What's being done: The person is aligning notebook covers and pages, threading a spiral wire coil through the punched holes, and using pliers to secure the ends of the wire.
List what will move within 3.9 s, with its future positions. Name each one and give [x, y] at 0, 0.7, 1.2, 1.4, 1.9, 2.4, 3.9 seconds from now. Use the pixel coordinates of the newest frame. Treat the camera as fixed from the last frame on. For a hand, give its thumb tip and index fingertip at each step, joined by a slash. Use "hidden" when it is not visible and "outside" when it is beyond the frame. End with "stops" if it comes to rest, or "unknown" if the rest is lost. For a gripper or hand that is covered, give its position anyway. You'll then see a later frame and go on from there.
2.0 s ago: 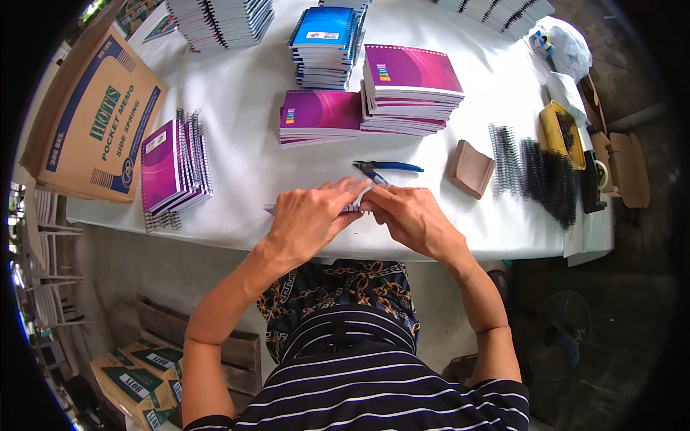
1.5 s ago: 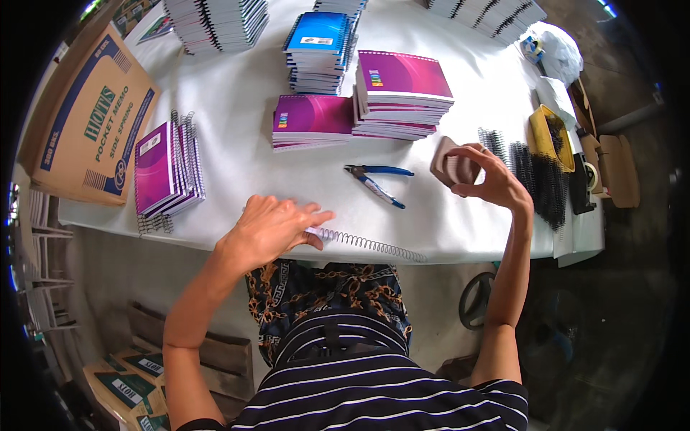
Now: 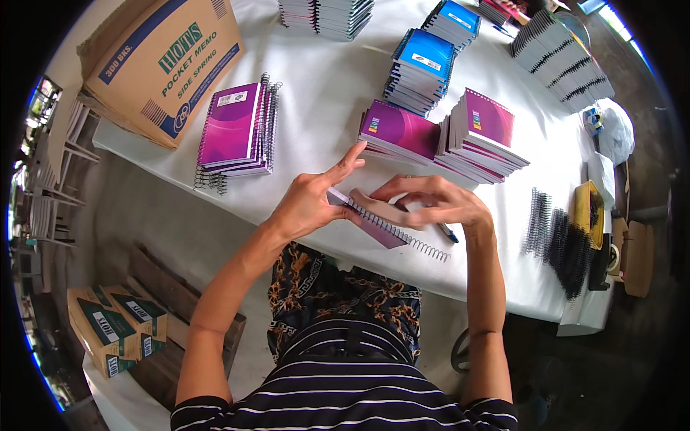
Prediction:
purple memo notebook: [369, 221] [365, 221] [367, 181] [368, 187] [370, 191] [228, 90] [237, 124]
purple memo notebook: [401, 129] [401, 129] [401, 129] [401, 129] [401, 129] [401, 129] [384, 212]
blue-handled pliers: [444, 228] [444, 228] [438, 204] [406, 246] [390, 252] [448, 205] [448, 205]
brown block: [386, 207] [446, 210] [513, 218] stops
black spiral wire coil: [397, 232] [379, 222] [379, 182] [384, 192] [386, 194] [238, 87] [262, 122]
left hand: [359, 222]/[360, 139] [352, 221]/[365, 174] [369, 211]/[371, 172] [370, 218]/[372, 181] [370, 215]/[378, 179] [245, 115]/[233, 69] [405, 227]/[423, 183]
right hand: [404, 222]/[378, 193] [466, 237]/[447, 197] [438, 218]/[444, 192] [397, 261]/[406, 230] [397, 247]/[381, 239] [384, 182]/[400, 139] [405, 230]/[413, 215]

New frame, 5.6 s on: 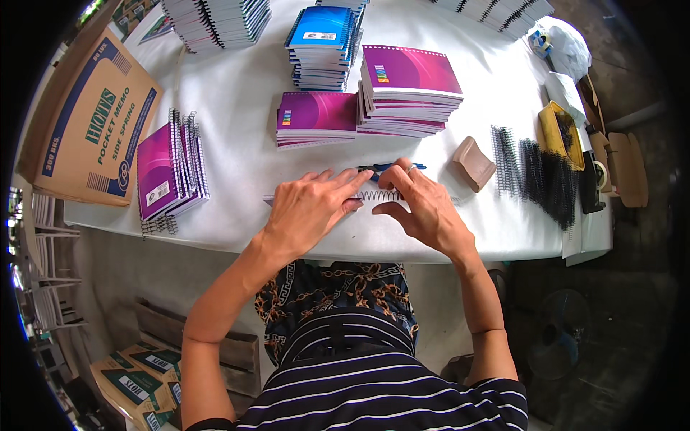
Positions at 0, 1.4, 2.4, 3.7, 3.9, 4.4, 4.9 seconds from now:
purple memo notebook: [315, 200] [314, 221] [318, 213] [290, 186] [287, 169] [279, 170] [135, 207]
blue-handled pliers: [388, 170] [388, 170] [388, 170] [356, 206] [322, 220] [321, 228] [360, 168]
brown block: [472, 164] [373, 210] [321, 189] [470, 162] stops
black spiral wire coil: [397, 196] [391, 227] [362, 216] [311, 173] [304, 161] [303, 167] [201, 172]
left hand: [358, 210]/[371, 168] [332, 231]/[350, 164] [315, 218]/[289, 144] [300, 194]/[286, 158] [301, 187]/[282, 149] [293, 189]/[282, 152] [144, 233]/[136, 167]
right hand: [381, 204]/[385, 188] [386, 218]/[354, 199] [340, 196]/[322, 187] [357, 215]/[354, 180] [326, 240]/[320, 199] [330, 230]/[320, 221] [301, 203]/[296, 138]

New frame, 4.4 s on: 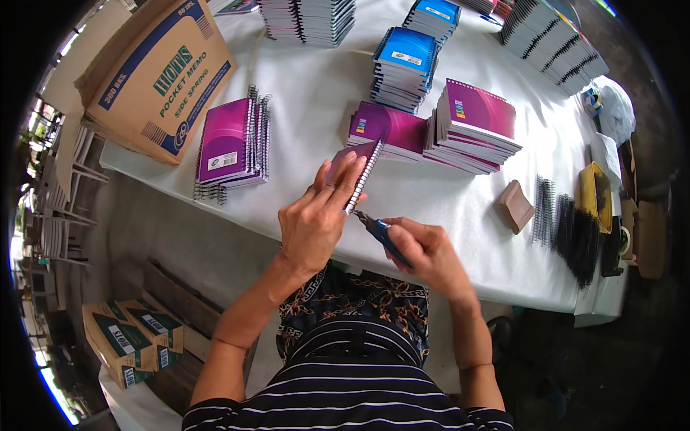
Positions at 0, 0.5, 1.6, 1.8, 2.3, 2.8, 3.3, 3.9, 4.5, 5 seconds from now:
purple memo notebook: [354, 172] [221, 161] [223, 133] stops
purple memo notebook: [389, 126] [389, 126] [389, 126] [389, 126] [389, 126] [386, 135] [354, 198] [374, 220] [382, 225] [387, 221]
blue-handled pliers: [382, 235] [430, 190] stops
black spiral wire coil: [364, 176] [274, 152] [247, 124] stops
left hand: [359, 194]/[361, 156] [213, 192]/[227, 125] [219, 84]/[220, 76] [244, 78]/[239, 99] [216, 89]/[222, 66] [334, 151]/[355, 162] [335, 170]/[352, 159] [385, 236]/[356, 146] [398, 237]/[414, 194] [402, 229]/[412, 191]
right hand: [386, 239]/[378, 229] [365, 208]/[375, 147] [259, 191]/[252, 133] [212, 206]/[196, 161] [358, 144]/[374, 103] [384, 158]/[373, 133] [352, 223]/[358, 177] [379, 226]/[391, 218] [536, 183]/[545, 187] [552, 184]/[552, 180]

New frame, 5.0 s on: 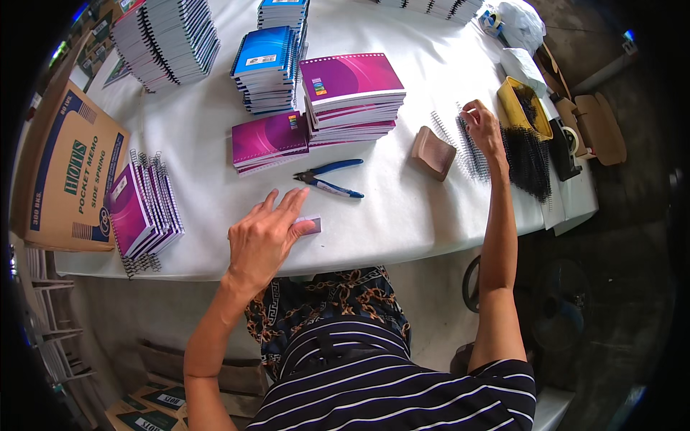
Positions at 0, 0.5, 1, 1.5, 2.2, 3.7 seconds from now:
purple memo notebook: [289, 228] [282, 229] [271, 231] [270, 233] [275, 249] [268, 241]
brown block: [432, 153] [432, 153] [432, 153] [432, 153] [419, 153] [278, 212]
black spiral wire coil: [470, 135] [355, 207] [359, 212] [359, 216] [358, 251] [307, 228]
left hand: [312, 227]/[305, 187] [311, 229]/[309, 188] [310, 230]/[312, 189] [314, 230]/[317, 196] [299, 254]/[307, 200] [278, 236]/[247, 179]
right hand: [465, 114]/[464, 110] [341, 215]/[332, 203] [335, 221]/[339, 205] [329, 225]/[325, 204] [422, 180]/[415, 148] [307, 219]/[281, 208]

